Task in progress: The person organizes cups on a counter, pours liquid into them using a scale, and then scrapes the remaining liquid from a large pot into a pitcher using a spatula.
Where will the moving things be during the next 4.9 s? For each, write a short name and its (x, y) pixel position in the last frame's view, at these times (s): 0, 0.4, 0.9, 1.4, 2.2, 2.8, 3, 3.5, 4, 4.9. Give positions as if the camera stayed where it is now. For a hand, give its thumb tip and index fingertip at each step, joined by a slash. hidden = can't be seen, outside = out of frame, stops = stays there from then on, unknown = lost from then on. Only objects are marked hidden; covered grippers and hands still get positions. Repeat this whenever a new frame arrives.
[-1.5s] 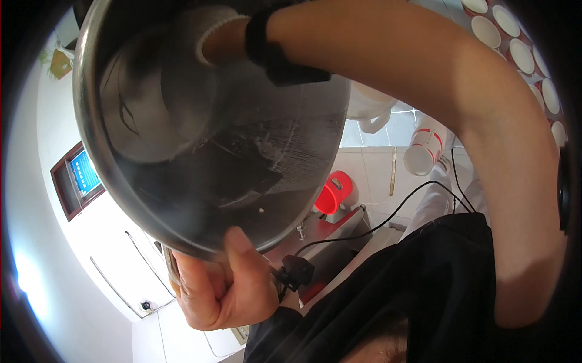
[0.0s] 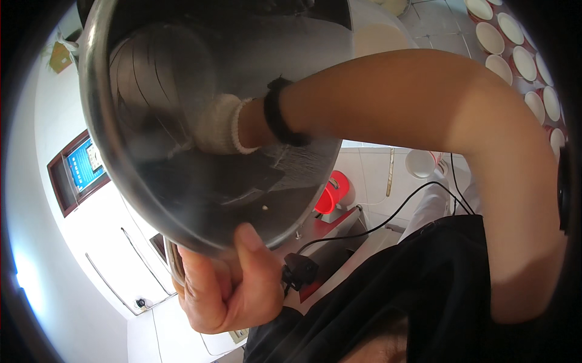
large stainless steel pot: (211, 118) (206, 130) (202, 122) (212, 127) (198, 133) (212, 112) (212, 107) (204, 117) (198, 121) (191, 117)
small spatula: (185, 132) (164, 116) (138, 94) (188, 122) hidden hidden (187, 78) (176, 76) (160, 74) (145, 91)
left hand: (238, 235)/(178, 212) (244, 238)/(197, 221) (234, 234)/(178, 211) (244, 236)/(180, 213) (223, 235)/(165, 213) (224, 226)/(167, 204) (222, 219)/(166, 201) (204, 210)/(151, 199) (205, 218)/(151, 206) (199, 226)/(141, 217)
right hand: (221, 136)/(218, 134) (184, 66)/(181, 62) (168, 87)/(165, 82) (213, 129)/(210, 125) (179, 58)/(177, 54) (181, 48)/(177, 46) (223, 81)/(219, 81) (212, 83)/(209, 80) (187, 77)/(184, 76) (178, 102)/(176, 95)

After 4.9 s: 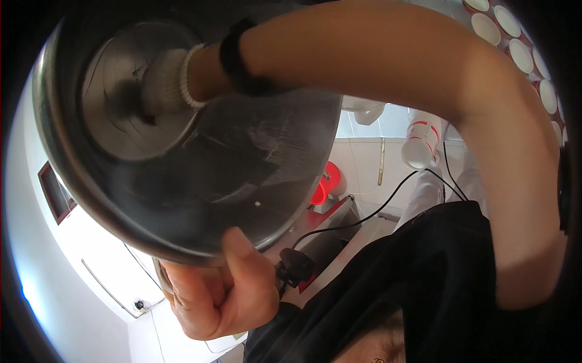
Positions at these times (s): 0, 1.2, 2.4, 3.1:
large stainless steel pot: (186, 123) (181, 122) (194, 111) (256, 161)
small spatula: (132, 98) hidden (174, 69) (267, 78)
left hand: (203, 236)/(140, 231) (217, 243)/(152, 231) (220, 224)/(164, 199) (240, 208)/(179, 184)
right hand: (166, 108)/(163, 100) (146, 39)/(147, 35) (186, 69)/(178, 64) (295, 75)/(279, 59)

